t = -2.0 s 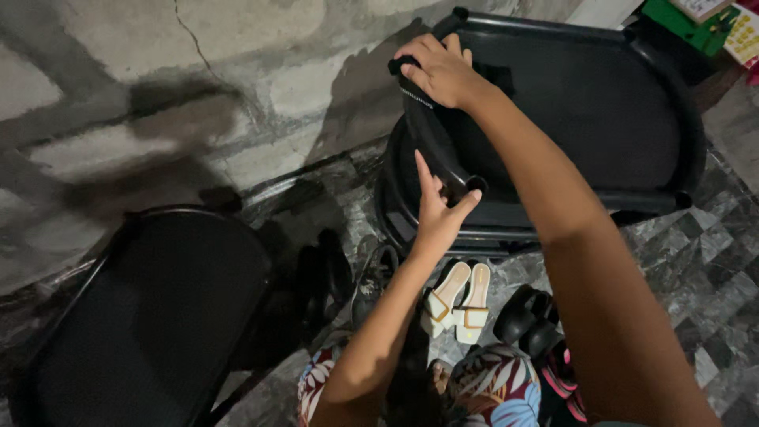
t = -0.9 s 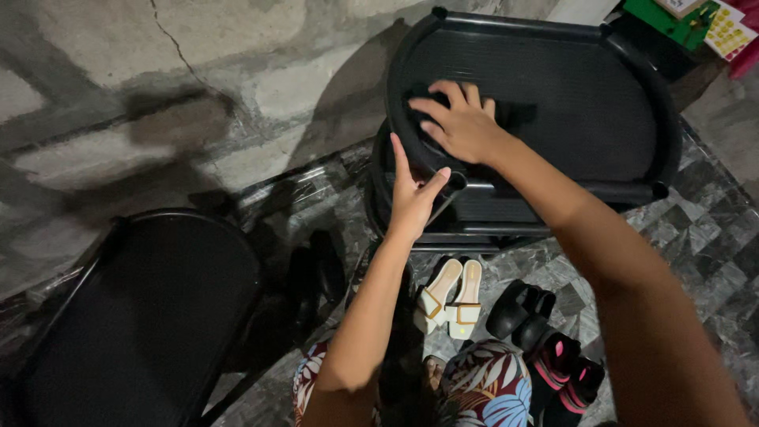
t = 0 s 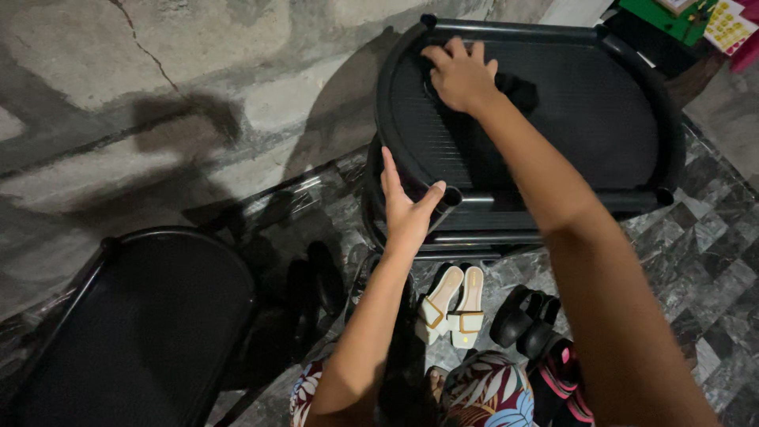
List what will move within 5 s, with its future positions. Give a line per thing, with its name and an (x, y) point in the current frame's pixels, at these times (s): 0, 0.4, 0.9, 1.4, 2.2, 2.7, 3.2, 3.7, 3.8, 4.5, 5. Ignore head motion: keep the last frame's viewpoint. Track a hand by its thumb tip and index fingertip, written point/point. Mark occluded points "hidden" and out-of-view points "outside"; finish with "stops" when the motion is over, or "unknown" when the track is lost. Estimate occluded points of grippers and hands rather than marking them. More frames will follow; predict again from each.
black cleaning cloth: (486, 88) (456, 90) (452, 105) (482, 88) (499, 141) (508, 158) (531, 150) (478, 125) (470, 120) (503, 85) (504, 74)
left hand: (442, 186)/(384, 148) (443, 191)/(443, 174) (441, 191)/(440, 184) (440, 192)/(440, 186) stops
right hand: (434, 76)/(425, 54) (404, 90)/(391, 66) (406, 115)/(385, 82) (419, 73)/(426, 45) (460, 166)/(438, 146) (475, 194)/(453, 185) (496, 164)/(475, 152) (430, 132)/(413, 113) (420, 125)/(405, 105) (452, 66)/(445, 46) (447, 60)/(446, 29)

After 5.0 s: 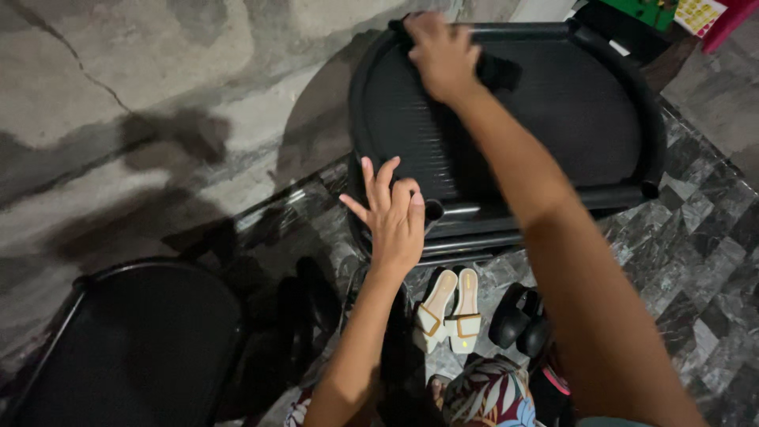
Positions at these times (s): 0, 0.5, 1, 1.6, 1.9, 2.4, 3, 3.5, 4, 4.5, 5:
black cleaning cloth: (474, 66) (487, 60) (551, 62) (575, 90) (530, 95) (460, 89) (534, 92) (577, 110) (568, 121) (457, 166) (491, 195)
left hand: (415, 194)/(417, 194) (415, 196)/(419, 193) (412, 197)/(418, 193) (414, 196)/(417, 193) (416, 197)/(418, 194) (419, 199)/(420, 196) (413, 200)/(415, 197) (415, 199)/(417, 196) (412, 197)/(414, 194) (417, 201)/(406, 167) (415, 205)/(411, 183)
right hand: (415, 57)/(411, 25) (434, 42)/(434, 13) (500, 44)/(505, 12) (528, 44)/(563, 26) (475, 51)/(501, 34) (399, 68)/(400, 44) (481, 67)/(482, 44) (518, 95)/(524, 70) (504, 114)/(504, 84) (424, 192)/(402, 176) (453, 244)/(448, 200)

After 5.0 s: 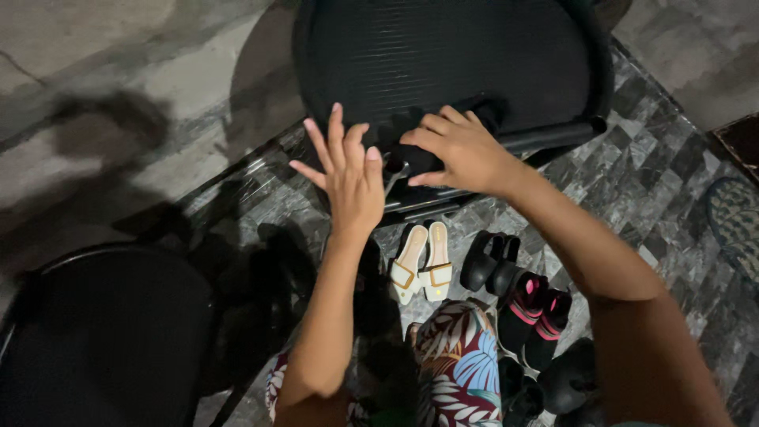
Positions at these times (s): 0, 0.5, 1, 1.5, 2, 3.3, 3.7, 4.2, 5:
black cleaning cloth: (448, 135) (513, 129) (618, 116) (643, 102) (610, 103) (612, 64) (598, 31) (583, 25) (588, 38)
left hand: (372, 150)/(368, 129) (367, 155)/(368, 141) (364, 153)/(363, 141) (388, 152)/(384, 134) (453, 180)/(451, 150) (448, 166)/(456, 149) stops
right hand: (414, 189)/(406, 144) (469, 183)/(467, 135) (551, 146)/(559, 114) (574, 85)/(574, 70) (558, 72)/(568, 50) (559, 32)/(567, 7) (539, 4)/outside outside outside

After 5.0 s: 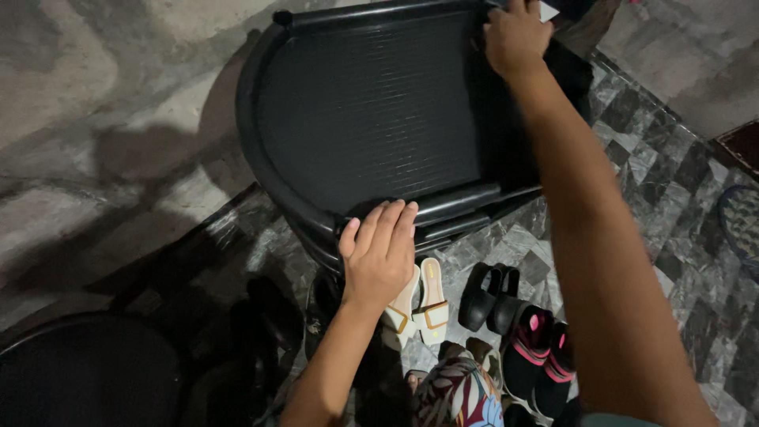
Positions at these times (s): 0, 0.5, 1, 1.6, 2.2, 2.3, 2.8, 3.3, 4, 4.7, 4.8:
black cleaning cloth: (553, 62) (562, 56) (579, 85) (598, 118) (612, 164) (619, 169) (611, 190) (626, 117) (581, 70) (590, 149) (592, 155)
right hand: (487, 25)/(494, 13) (502, 17)/outside unknown

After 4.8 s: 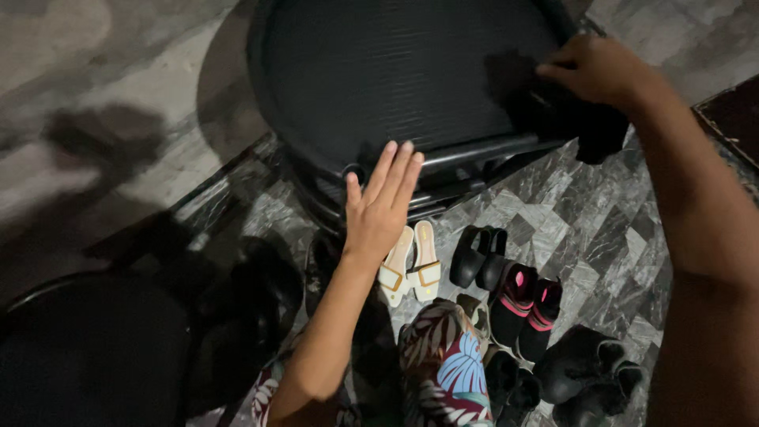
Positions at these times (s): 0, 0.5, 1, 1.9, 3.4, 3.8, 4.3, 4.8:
black cleaning cloth: (588, 119) (505, 149) (381, 169) (330, 173) (387, 208) (364, 205) (342, 205) (345, 191)
left hand: (406, 178)/(413, 154) (362, 191)/(321, 174) (357, 196)/(337, 184) (348, 205)/(344, 191) (319, 190)/(326, 189) (308, 183)/(307, 169) (308, 164)/(318, 170) (305, 162)/(319, 169)
right hand: (543, 75)/(546, 70) (466, 168)/(452, 133) (351, 181)/(337, 165) (277, 151)/(273, 152) (411, 186)/(426, 175) (382, 197)/(392, 167) (331, 216)/(370, 185) (332, 197)/(336, 176)

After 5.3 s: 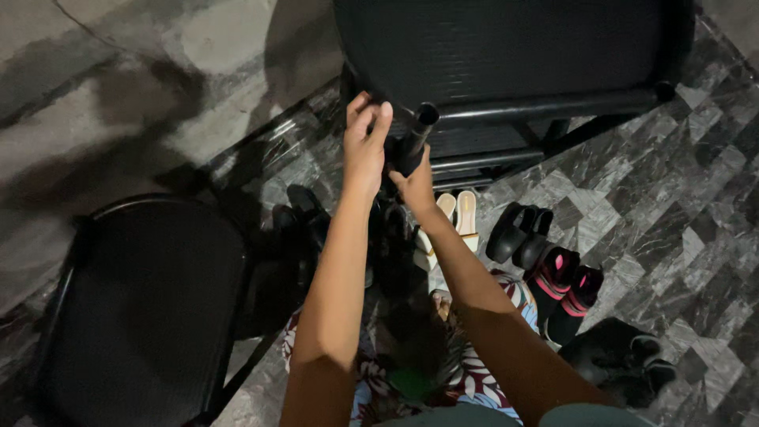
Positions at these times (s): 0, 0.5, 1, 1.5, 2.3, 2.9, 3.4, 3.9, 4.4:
black cleaning cloth: (403, 160) (440, 172) (600, 169) (588, 145) (583, 142) (542, 172) (441, 153) (463, 168) (469, 169)
left hand: (386, 108)/(391, 117) (436, 141)/(418, 126) (432, 144)/(419, 128) (432, 146)/(420, 135) (428, 141)/(416, 131) (429, 137)/(415, 122) (405, 164)/(395, 133) (398, 185)/(397, 156) (395, 181)/(399, 155)
right hand: (389, 169)/(411, 140) (435, 174)/(436, 144) (583, 162)/(634, 168) (605, 117)/(627, 105) (575, 131)/(612, 114) (543, 161)/(573, 149) (429, 162)/(436, 131) (388, 150)/(400, 156) (391, 147)/(401, 155)

